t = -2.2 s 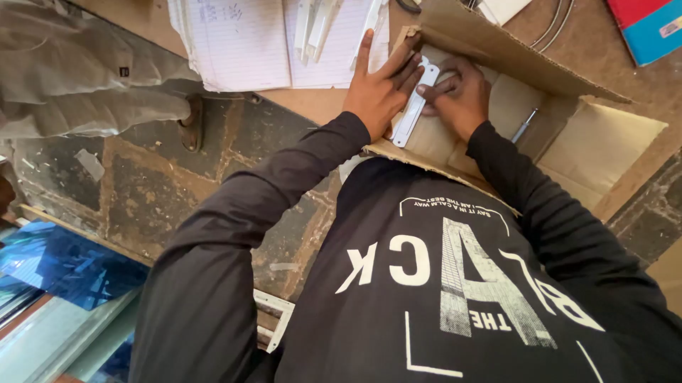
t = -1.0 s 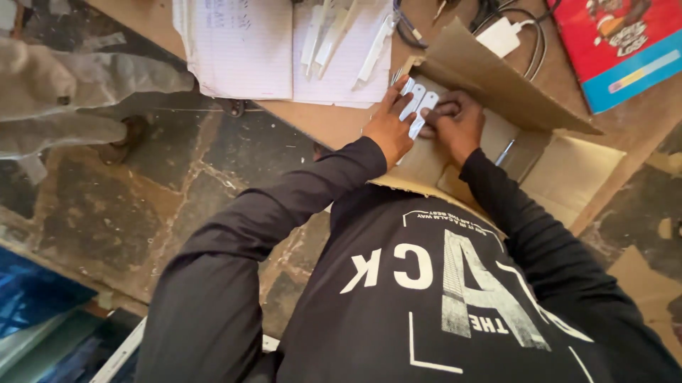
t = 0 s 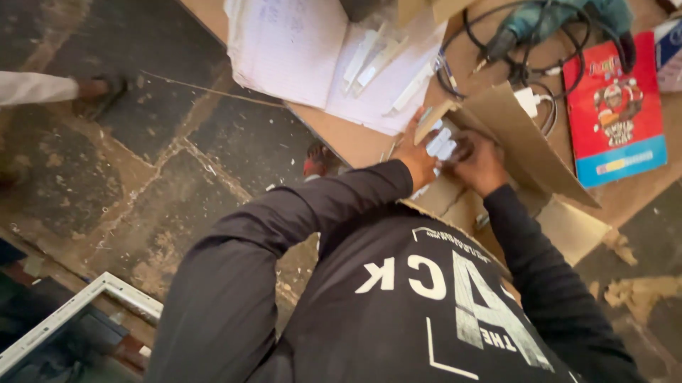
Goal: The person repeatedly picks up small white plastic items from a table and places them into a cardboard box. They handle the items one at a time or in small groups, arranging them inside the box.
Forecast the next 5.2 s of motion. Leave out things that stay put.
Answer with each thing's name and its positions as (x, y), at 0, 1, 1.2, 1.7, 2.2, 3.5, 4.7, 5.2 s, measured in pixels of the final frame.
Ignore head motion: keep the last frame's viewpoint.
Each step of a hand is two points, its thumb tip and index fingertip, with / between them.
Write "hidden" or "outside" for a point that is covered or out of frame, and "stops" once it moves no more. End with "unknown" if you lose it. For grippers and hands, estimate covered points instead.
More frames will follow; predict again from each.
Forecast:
white plastic window latch: (439, 157) (438, 176) (438, 175) (438, 169) (432, 171) (437, 167) (442, 162) (444, 164)
left hand: (431, 176)/(426, 171) (423, 177)/(416, 180) (420, 179)/(413, 184) (421, 185)/(434, 182) (413, 154)/(433, 128) (414, 157)/(419, 114) (421, 170)/(413, 110) (418, 170)/(411, 109)
right hand: (439, 163)/(453, 137) (447, 162)/(458, 151) (452, 161)/(464, 155) (450, 160)/(458, 146) (443, 170)/(456, 158) (434, 172)/(461, 147) (451, 170)/(469, 149) (443, 161)/(473, 151)

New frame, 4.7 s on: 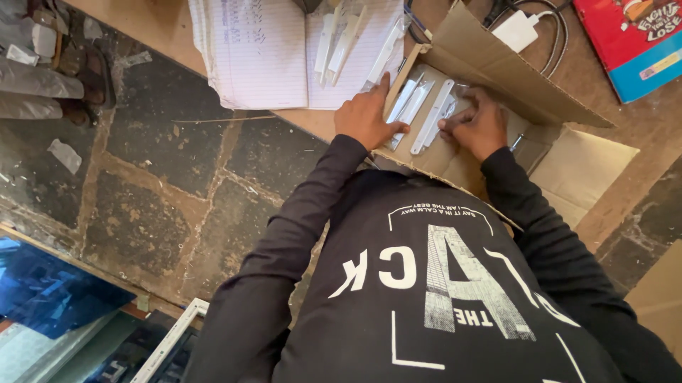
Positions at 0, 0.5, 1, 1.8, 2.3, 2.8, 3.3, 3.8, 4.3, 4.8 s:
white plastic window latch: (433, 117) (432, 119) (442, 124) (437, 131) (429, 130) (408, 119) stops
left hand: (407, 132)/(384, 71) (407, 133)/(382, 71) (406, 129)/(384, 73) (404, 128)/(384, 80) (401, 127)/(383, 77) (399, 127)/(382, 75) (400, 131)/(381, 77) (400, 130)/(382, 77) (393, 135)/(378, 101) (401, 134)/(380, 81)
right hand: (444, 123)/(460, 94) (428, 117)/(462, 95) (446, 123)/(450, 105) (439, 113)/(448, 103) (429, 127)/(446, 112) (409, 114)/(419, 114) (423, 107)/(424, 102) (418, 106)/(438, 86) (418, 105)/(427, 86) (422, 105)/(434, 88)

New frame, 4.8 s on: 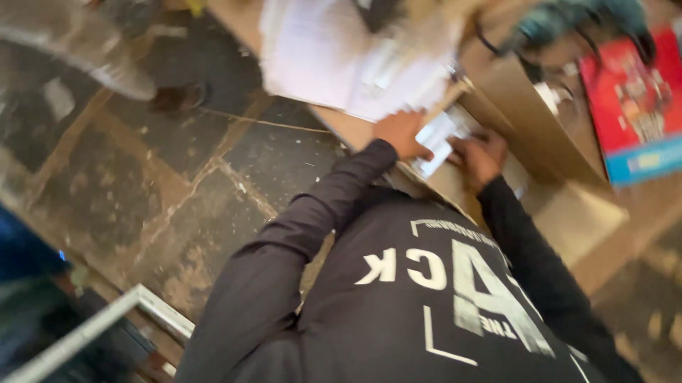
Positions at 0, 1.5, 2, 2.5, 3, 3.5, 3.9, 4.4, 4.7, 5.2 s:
bunch of wrapped white plastic latches: (396, 69) (396, 69) (396, 69) (396, 69) (396, 69) (396, 69) (383, 80) (401, 79) (493, 110) (612, 143)
left hand: (431, 160)/(423, 111) (442, 150)/(424, 77) (364, 66)/(357, 56) (369, 82)/(339, 42) (383, 86)/(360, 51) (386, 96)/(363, 41) (392, 96)/(361, 65) (415, 81)/(410, 79) (489, 130)/(505, 98) (580, 182)/(615, 92)
right hand: (455, 140)/(466, 130) (461, 162)/(473, 138) (493, 172)/(503, 165) (502, 200)/(511, 183) (532, 208)/(543, 190) (539, 228)/(551, 214) (566, 239)/(570, 234) (597, 230)/(596, 230) (543, 182)/(572, 146) (617, 136)/(619, 126)

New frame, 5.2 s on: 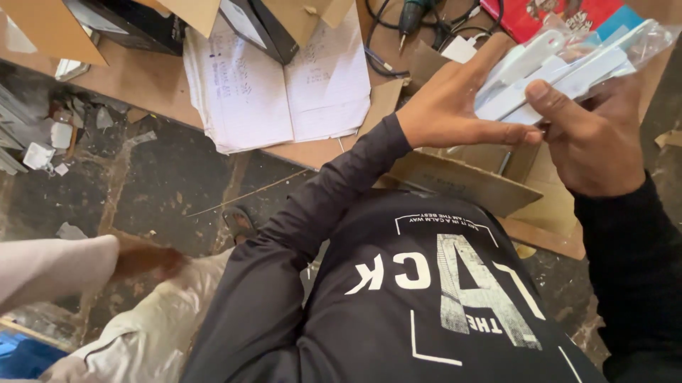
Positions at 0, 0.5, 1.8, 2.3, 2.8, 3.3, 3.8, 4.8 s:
bunch of wrapped white plastic latches: (565, 72) (510, 119) (473, 90) (472, 89) (478, 78) (442, 117) (475, 108) (469, 116)
left hand: (525, 141)/(525, 41) (490, 126)/(487, 108) (460, 103)/(445, 93) (457, 124)/(446, 104) (464, 114)/(442, 96) (453, 110)/(437, 90) (468, 128)/(447, 108) (476, 120)/(459, 91)
right hand: (535, 89)/(538, 75) (511, 118)/(502, 111) (474, 100)/(469, 76) (456, 103)/(464, 83) (427, 119)/(438, 99) (453, 137)/(474, 110) (487, 128)/(509, 100) (468, 146)/(513, 77)

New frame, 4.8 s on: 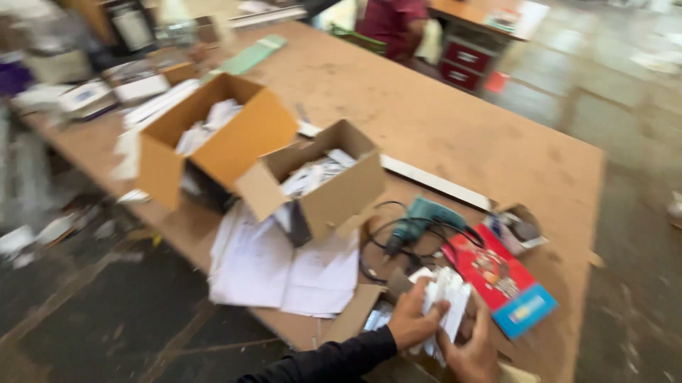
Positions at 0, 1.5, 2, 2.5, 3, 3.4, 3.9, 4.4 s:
bunch of wrapped white plastic latches: (442, 306) (465, 285) (449, 277) (453, 282) (453, 286) (460, 283) (448, 287) (455, 291)
left hand: (449, 305)/(440, 284) (457, 269)/(455, 259) (447, 269)/(444, 261) (451, 273)/(449, 265) (452, 274)/(451, 267) (458, 278)/(454, 269) (455, 281)/(447, 268) (457, 284)/(442, 274)
right hand: (439, 328)/(473, 291) (491, 295)/(519, 272) (467, 299)/(464, 267) (450, 293)/(469, 276) (473, 293)/(479, 289) (471, 282)/(484, 274) (467, 287)/(469, 279) (468, 295)/(470, 277)

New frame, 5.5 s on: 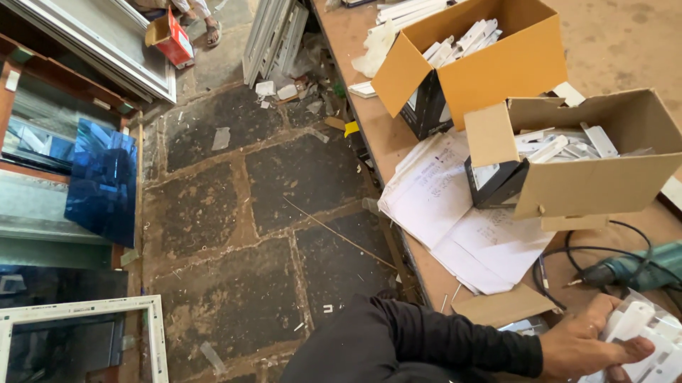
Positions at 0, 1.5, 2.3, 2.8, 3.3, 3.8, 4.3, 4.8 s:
bunch of wrapped white plastic latches: (643, 343) (645, 354) (630, 361) (638, 365) (647, 353) (651, 351) (656, 360) outside
left hand: (641, 344)/(621, 327) (629, 332)/(615, 318) (635, 353)/(623, 315) (642, 342)/(646, 328) (672, 341)/(654, 308) (677, 345)/(657, 317) (654, 319)/(675, 335) (562, 376)/(563, 350)
right hand: (608, 324)/(637, 296) (618, 357)/(660, 327) (611, 364)/(645, 331) (614, 367)/(671, 342) (628, 365)/outside (590, 370)/outside (619, 369)/outside outside

